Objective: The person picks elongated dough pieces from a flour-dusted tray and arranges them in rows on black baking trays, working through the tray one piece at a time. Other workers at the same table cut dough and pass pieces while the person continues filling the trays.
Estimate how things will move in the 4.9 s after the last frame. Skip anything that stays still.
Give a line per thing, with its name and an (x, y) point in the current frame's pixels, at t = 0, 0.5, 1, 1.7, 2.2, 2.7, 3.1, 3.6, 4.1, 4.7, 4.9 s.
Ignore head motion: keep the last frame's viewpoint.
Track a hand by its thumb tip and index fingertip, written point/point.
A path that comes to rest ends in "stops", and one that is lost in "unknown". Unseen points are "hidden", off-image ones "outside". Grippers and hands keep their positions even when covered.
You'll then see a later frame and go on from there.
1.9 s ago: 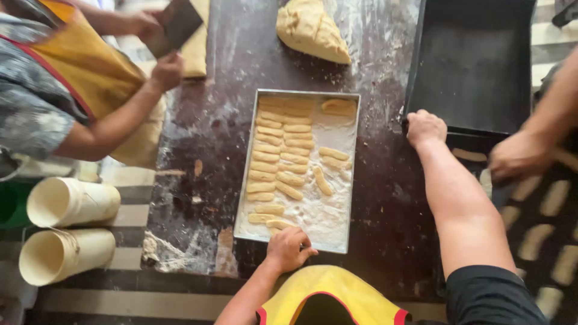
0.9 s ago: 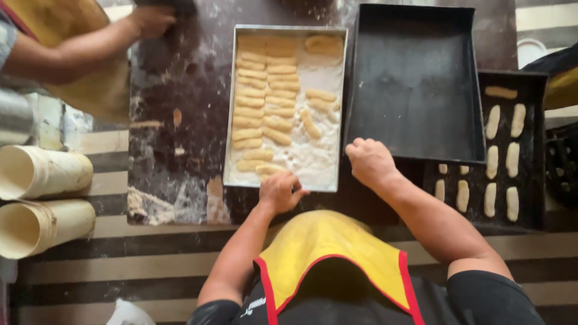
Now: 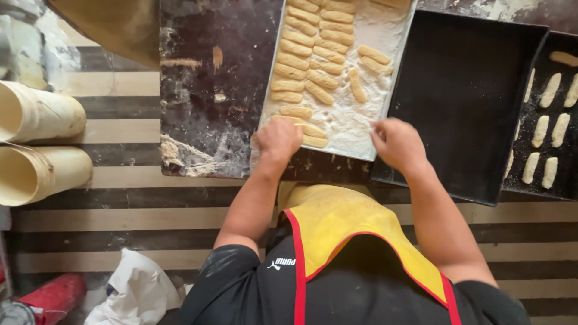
flour-dusted metal tray: (336, 68) (321, 59) stops
elongated dough piece: (310, 131) (310, 131) (362, 130) (442, 130) (410, 140) stops
elongated dough piece: (312, 142) hidden hidden hidden hidden (308, 126) (308, 122) (318, 112) (334, 114) (352, 117) (358, 121)
left hand: (300, 126)/(286, 130) (308, 131)/(294, 131) (315, 136)/(310, 124) (411, 138)/(407, 128) (344, 122)/(341, 119) (290, 145)/(290, 141) (288, 148)/(285, 139) (297, 141)/(295, 134) (326, 130)/(321, 122) (340, 130)/(334, 120) (347, 130)/(344, 121)
right hand: (371, 134)/(373, 128) (317, 129)/(320, 126) (308, 129)/(309, 123) (436, 137)/(439, 124) (409, 150)/(411, 142) (312, 127)/(307, 120) (311, 127)/(305, 120) (318, 111)/(315, 94) (337, 114)/(340, 94) (350, 127)/(361, 97) (358, 129)/(370, 99)

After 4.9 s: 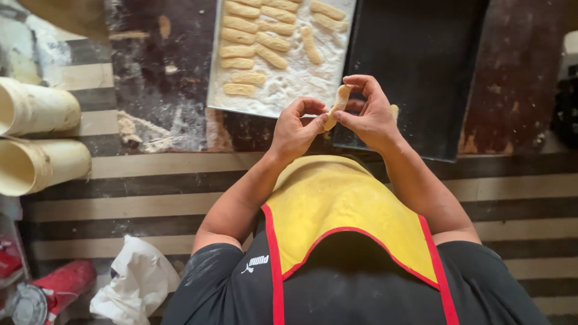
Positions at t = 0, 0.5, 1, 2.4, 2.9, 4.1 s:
elongated dough piece: (394, 114) (375, 117) (347, 117) (344, 117) hidden hidden
elongated dough piece: (337, 106) (344, 106) hidden (320, 111) (360, 122) (360, 122)
elongated dough piece: (239, 89) (239, 89) (239, 89) (239, 89) (239, 89) (252, 99)
elongated dough piece: (311, 45) (311, 45) (311, 45) (311, 45) (311, 45) (321, 51)
left hand: (325, 116)/(322, 107) (326, 115)/(327, 110) (315, 113)/(305, 97) (312, 121)/(307, 91) (283, 101)/(276, 87) (254, 95)/(238, 92)
right hand: (336, 115)/(347, 81) (380, 105)/(385, 92) (320, 93)/(314, 89) (349, 117)/(352, 97) (371, 127)/(375, 108) (327, 62)/(329, 48)

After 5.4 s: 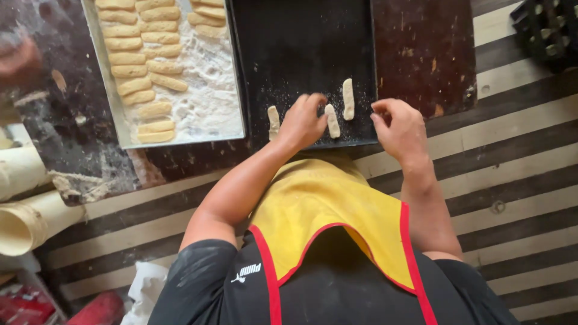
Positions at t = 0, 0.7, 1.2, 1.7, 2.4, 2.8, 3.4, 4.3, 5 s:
elongated dough piece: (332, 121) (338, 111) (328, 118) (327, 110) (353, 115) stops
elongated dough piece: (349, 98) (351, 101) hidden hidden (376, 113) stops
elongated dough piece: (156, 137) (156, 137) (156, 137) (153, 146) (196, 146) (193, 134) (168, 163) (293, 76) (294, 75)
elongated dough piece: (156, 127) (156, 127) (156, 127) (156, 127) (156, 127) (188, 130) (192, 127) (326, 63) (330, 57)
left hand: (328, 116)/(325, 105) (340, 122)/(332, 95) (271, 93)/(259, 81) (162, 138)/(157, 136) (187, 138)/(185, 138) (203, 136)/(194, 127) (170, 157)/(164, 146) (290, 62)/(289, 51) (311, 78)/(307, 48)
right hand: (373, 115)/(376, 105) (352, 117)/(354, 88) (329, 112)/(337, 92) (328, 117)/(333, 100) (206, 131)/(208, 122) (208, 129)/(209, 123) (205, 129)/(201, 120) (350, 72)/(353, 59) (331, 73)/(331, 37)

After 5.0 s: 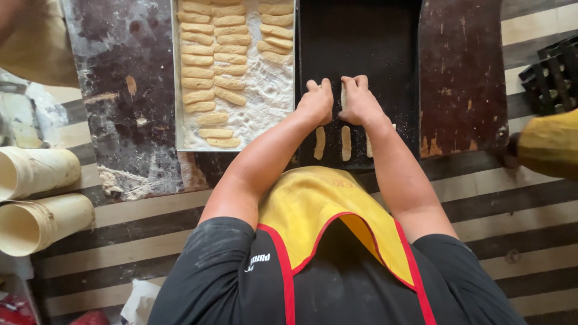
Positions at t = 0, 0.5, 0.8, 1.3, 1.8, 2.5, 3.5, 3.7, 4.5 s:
elongated dough piece: (223, 142) (223, 142) (223, 142) (221, 159) (213, 148) (341, 100) hidden hidden (361, 101)
elongated dough piece: (229, 96) (229, 96) (229, 96) (223, 109) (229, 104) (374, 94) (384, 94) (390, 105) (389, 93)
left hand: (324, 111)/(322, 84) (303, 105)/(290, 74) (194, 133)/(183, 134) (217, 151)/(211, 152) (224, 150)/(218, 136) (346, 100)/(344, 93) (356, 115)/(360, 77) (387, 96)/(377, 78) (389, 111)/(382, 98)
right hand: (343, 109)/(345, 77) (335, 116)/(337, 75) (335, 87)/(333, 68) (227, 119)/(234, 107) (232, 108)/(235, 98) (374, 102)/(377, 90) (447, 124)/(468, 115) stops

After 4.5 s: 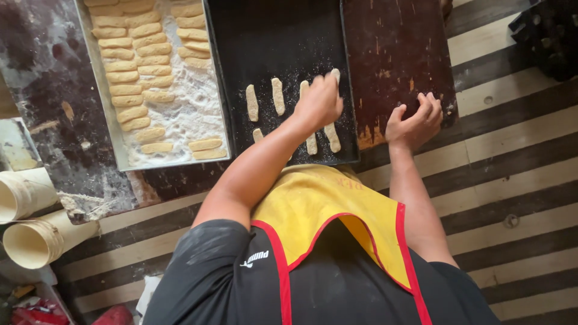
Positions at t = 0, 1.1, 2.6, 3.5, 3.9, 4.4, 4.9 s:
elongated dough piece: (335, 79) (339, 94) stops
elongated dough piece: (205, 144) (205, 144) (205, 144) (205, 144) (209, 149) (202, 155) hidden
left hand: (337, 98)/(329, 86) (338, 87)/(343, 58) (314, 88)/(305, 60) (191, 141)/(193, 140) (201, 158)/(195, 154) (197, 167)/(194, 157) (178, 131)/(180, 115)
right hand: (404, 106)/(422, 94) (407, 106)/(424, 95) (408, 102)/(425, 91) (422, 85)/(421, 82) (204, 148)/(199, 140) (222, 152)/(222, 142) (220, 159)/(217, 151)

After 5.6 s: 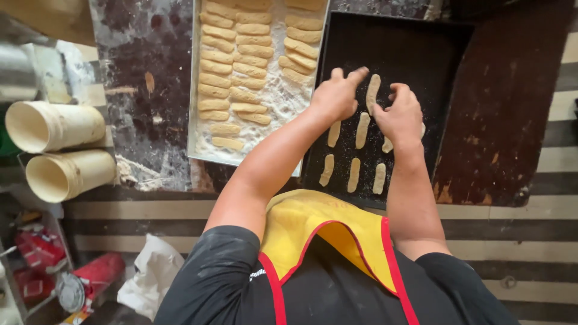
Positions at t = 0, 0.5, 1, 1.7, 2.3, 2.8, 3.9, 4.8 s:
elongated dough piece: (372, 93) (378, 85) (373, 78) stops
elongated dough piece: (227, 143) (227, 143) (227, 143) (249, 146) (249, 148) (251, 155) (414, 71) (409, 76)
elongated dough piece: (254, 117) (254, 117) (254, 117) (254, 117) (263, 116) (289, 135) (432, 78) hidden
left hand: (350, 97)/(359, 64) (352, 101)/(362, 68) (285, 114)/(274, 94) (231, 142)/(227, 141) (241, 145)/(232, 140) (256, 161)/(254, 146) (417, 83)/(421, 57) (435, 94)/(437, 66)
right hand: (377, 105)/(394, 87) (369, 91)/(388, 68) (369, 88)/(377, 66) (353, 73)/(359, 59) (263, 122)/(271, 118) (284, 143)/(290, 117) (482, 154)/(496, 141) (486, 157)/(499, 146)

